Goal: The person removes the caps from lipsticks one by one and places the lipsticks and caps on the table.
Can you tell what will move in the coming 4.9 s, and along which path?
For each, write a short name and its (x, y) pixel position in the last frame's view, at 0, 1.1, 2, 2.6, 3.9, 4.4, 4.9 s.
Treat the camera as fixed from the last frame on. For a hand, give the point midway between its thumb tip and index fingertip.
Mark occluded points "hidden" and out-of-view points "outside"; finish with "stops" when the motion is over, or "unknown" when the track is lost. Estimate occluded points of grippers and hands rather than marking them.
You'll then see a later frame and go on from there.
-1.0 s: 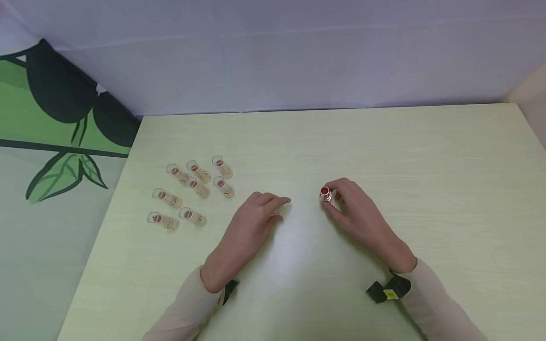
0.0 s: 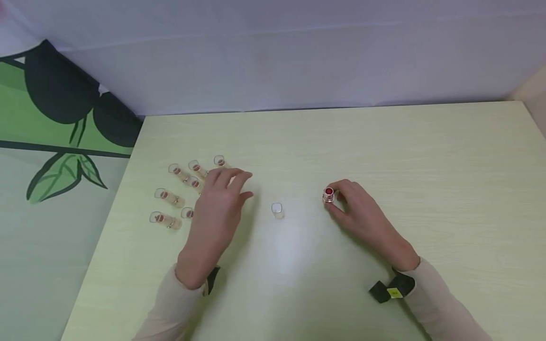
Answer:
red lipstick in gold tube: hidden (226, 195) (227, 191) (240, 190) (293, 198) (303, 209) (303, 211)
clear lipstick cap: hidden hidden (221, 187) (230, 189) (280, 199) (289, 209) (289, 210)
left hand: (243, 186) (215, 191) (213, 189) (235, 187) (275, 203) (285, 213) (284, 213)
right hand: (319, 199) (317, 209) (314, 206) (309, 199) (303, 202) (299, 211) (299, 213)

